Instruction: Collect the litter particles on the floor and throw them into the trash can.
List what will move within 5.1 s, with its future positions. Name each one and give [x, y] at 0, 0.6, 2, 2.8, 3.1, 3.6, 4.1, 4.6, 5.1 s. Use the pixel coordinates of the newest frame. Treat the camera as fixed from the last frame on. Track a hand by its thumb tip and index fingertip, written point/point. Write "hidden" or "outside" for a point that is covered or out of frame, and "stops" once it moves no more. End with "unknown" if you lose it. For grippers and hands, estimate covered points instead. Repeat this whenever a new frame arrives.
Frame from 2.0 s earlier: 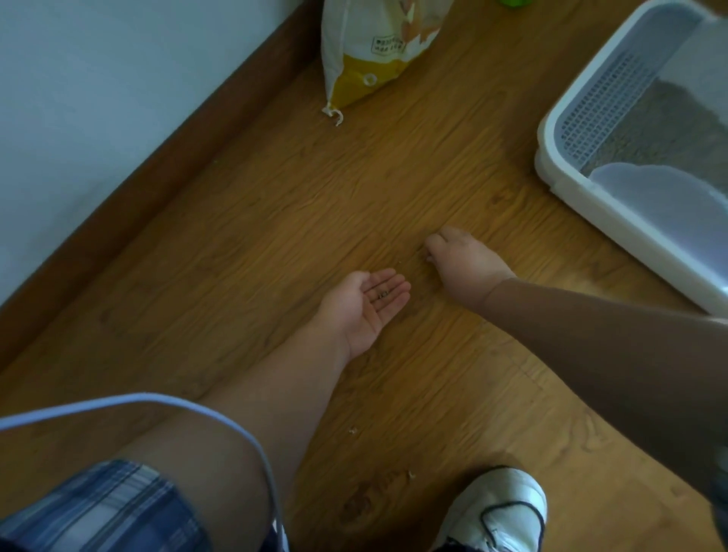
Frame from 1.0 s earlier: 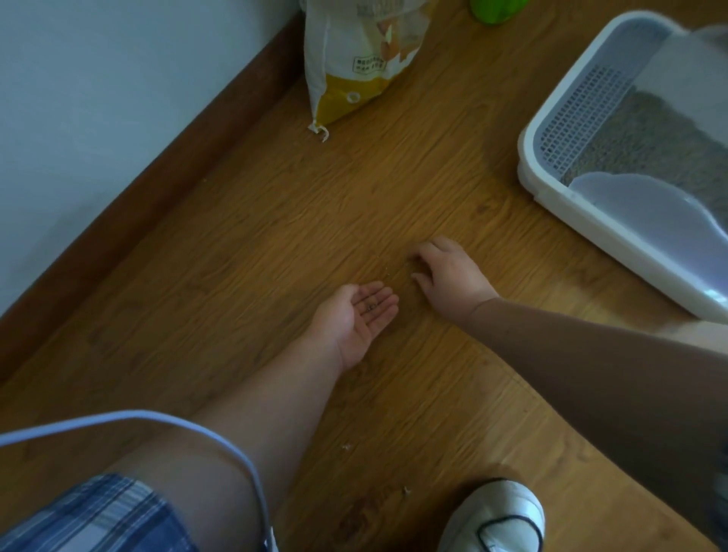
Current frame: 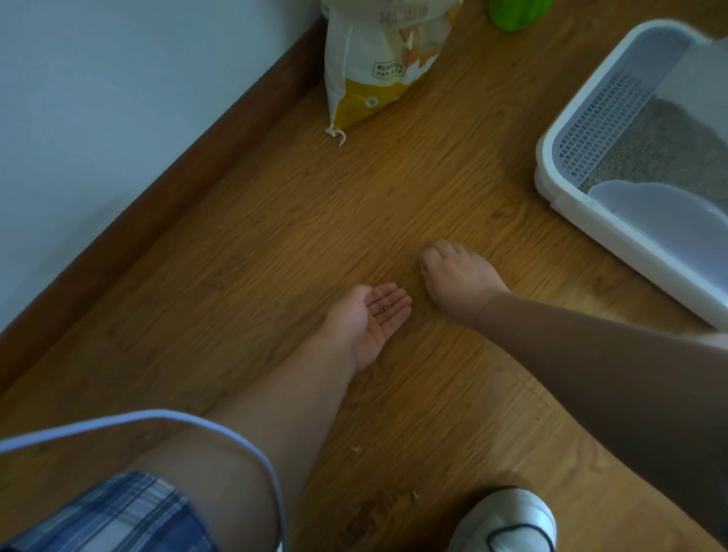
gray cat litter particles: [384, 307] [374, 313] [372, 297] [363, 311] [355, 326] [348, 339] [382, 328] [387, 313] [390, 312]
left hand: [373, 291]/[398, 293] [362, 294]/[384, 296] [360, 284]/[382, 282] [360, 290]/[376, 290] [346, 307]/[368, 312] [341, 318]/[365, 325] [376, 309]/[399, 316] [378, 297]/[401, 299] [384, 295]/[407, 296]
right hand: [427, 265]/[426, 262] [412, 276]/[408, 260] [408, 255]/[401, 251] [375, 303]/[364, 295] [409, 371]/[407, 358] [398, 368]/[393, 363] [416, 313]/[406, 306] [443, 277]/[447, 266] [440, 276]/[442, 276]

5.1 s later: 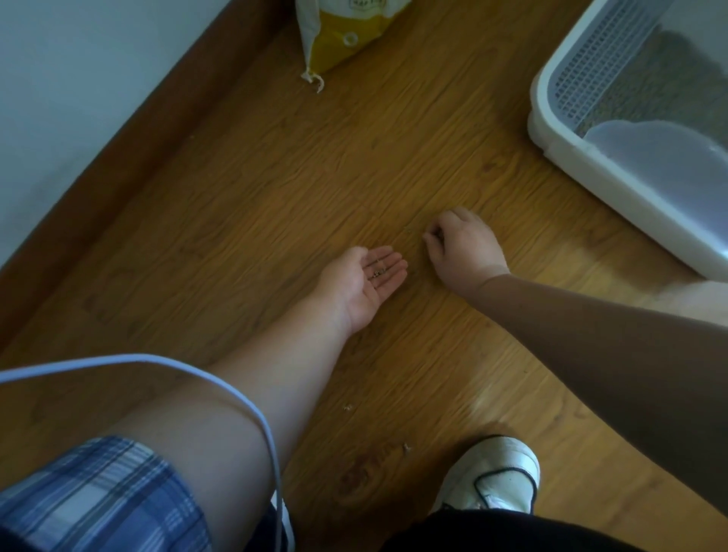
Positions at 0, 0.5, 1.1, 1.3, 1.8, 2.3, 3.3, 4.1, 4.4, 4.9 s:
gray cat litter particles: [378, 272] [375, 267] [369, 263] [369, 264] [365, 268] [338, 273] [292, 273] [332, 273] [345, 273] [357, 272]
left hand: [371, 255]/[395, 255] [366, 251]/[390, 251] [361, 248]/[384, 247] [362, 247]/[386, 247] [356, 249]/[377, 249] [326, 255]/[348, 252] [278, 254]/[298, 247] [319, 254]/[342, 249] [330, 254]/[354, 252] [348, 257]/[371, 255]
right hand: [429, 233]/[431, 233] [418, 233]/[414, 221] [412, 228]/[416, 227] [399, 226]/[401, 229] [449, 224]/[445, 211] [456, 228]/[437, 194] [335, 327]/[315, 279] [405, 241]/[410, 220] [395, 232]/[397, 226] [399, 227]/[403, 227]

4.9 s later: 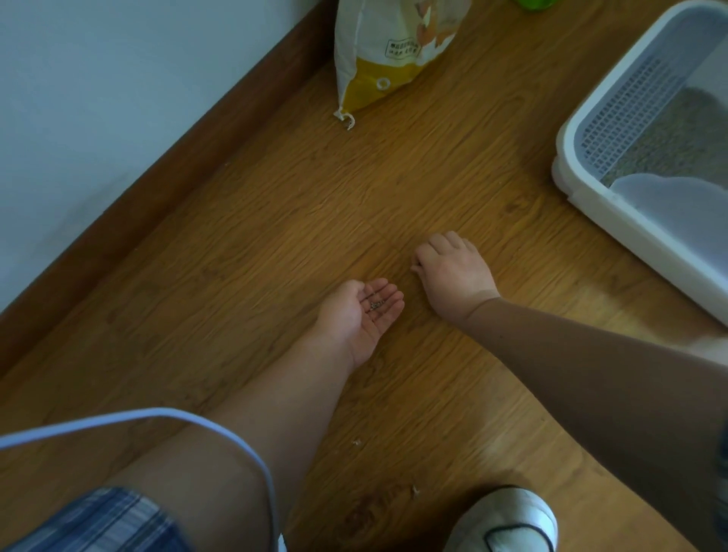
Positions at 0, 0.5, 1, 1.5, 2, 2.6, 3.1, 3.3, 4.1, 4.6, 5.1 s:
gray cat litter particles: [375, 304] [390, 313] [380, 310] [385, 310] [380, 310] [375, 312] [374, 309] [367, 311] [377, 313] [366, 316] [371, 314]
left hand: [367, 289]/[390, 288] [386, 294]/[406, 293] [370, 291]/[395, 293] [377, 293]/[401, 294] [370, 291]/[394, 294] [367, 294]/[390, 295] [365, 290]/[388, 291] [358, 292]/[382, 292] [368, 294]/[391, 296] [357, 296]/[379, 297] [364, 294]/[386, 295]
right hand: [419, 262]/[423, 262] [412, 290]/[398, 287] [426, 269]/[426, 259] [426, 268]/[430, 267] [430, 265]/[426, 256] [415, 265]/[416, 266] [415, 266]/[412, 260] [403, 275]/[402, 269] [442, 268]/[433, 259] [416, 301]/[402, 275] [426, 293]/[426, 291]

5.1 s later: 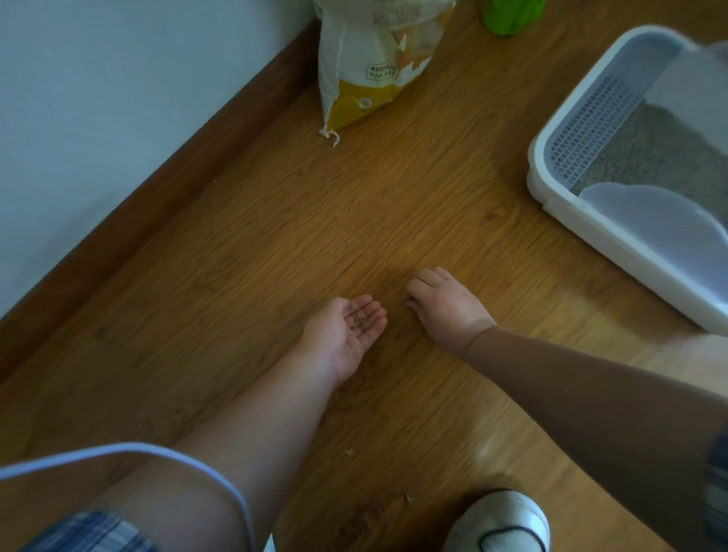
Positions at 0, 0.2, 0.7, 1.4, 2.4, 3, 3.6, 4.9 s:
gray cat litter particles: [359, 322] [364, 327] [389, 335] [370, 326] [336, 310] [320, 310] [349, 319] [370, 346]
left hand: [352, 303]/[374, 303] [357, 308]/[379, 310] [384, 312]/[405, 317] [365, 305]/[386, 307] [325, 292]/[349, 291] [309, 290]/[332, 289] [340, 298]/[362, 297] [366, 325]/[389, 328]
right hand: [412, 300]/[412, 298] [413, 287]/[412, 288] [464, 314]/[462, 274] [449, 342]/[435, 318] [403, 377]/[406, 325] [386, 377]/[373, 328] [436, 375]/[417, 351] [447, 321]/[444, 308]

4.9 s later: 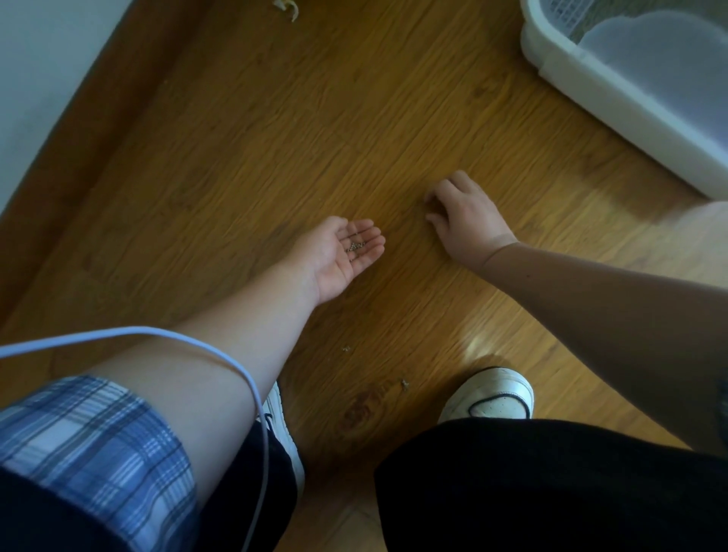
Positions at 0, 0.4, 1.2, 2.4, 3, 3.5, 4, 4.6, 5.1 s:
gray cat litter particles: [356, 246] [363, 246] [359, 240] hidden [378, 244] [388, 252] [393, 253] [402, 251] [402, 249]
left hand: [349, 225]/[373, 227] [357, 225]/[382, 227] [356, 217]/[379, 220] [381, 229]/[402, 231] [372, 222]/[396, 226] [384, 231]/[408, 237] [388, 230]/[412, 236] [398, 229]/[423, 237] [399, 226]/[425, 234]
right hand: [434, 214]/[431, 202] [435, 212]/[436, 213] [418, 259]/[404, 216] [396, 258]/[374, 254] [466, 239]/[444, 242] [437, 243]/[419, 232] [474, 251]/[465, 240] [483, 242]/[465, 238] [482, 243]/[469, 236]

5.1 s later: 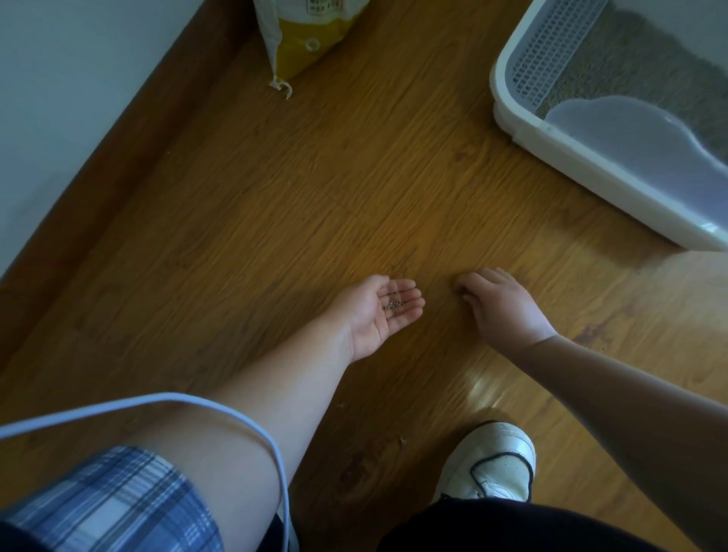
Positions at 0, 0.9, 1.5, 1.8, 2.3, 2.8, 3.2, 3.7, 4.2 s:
gray cat litter particles: [394, 304] [390, 305] [405, 257] [406, 213] hidden hidden hidden hidden hidden
left hand: [389, 282]/[415, 289] [385, 286]/[409, 293] [400, 237]/[417, 238] [394, 190]/[428, 188] unknown
right hand: [471, 295]/[458, 288] [440, 280]/[440, 285] [426, 247]/[419, 251] [461, 234]/[417, 201] unknown

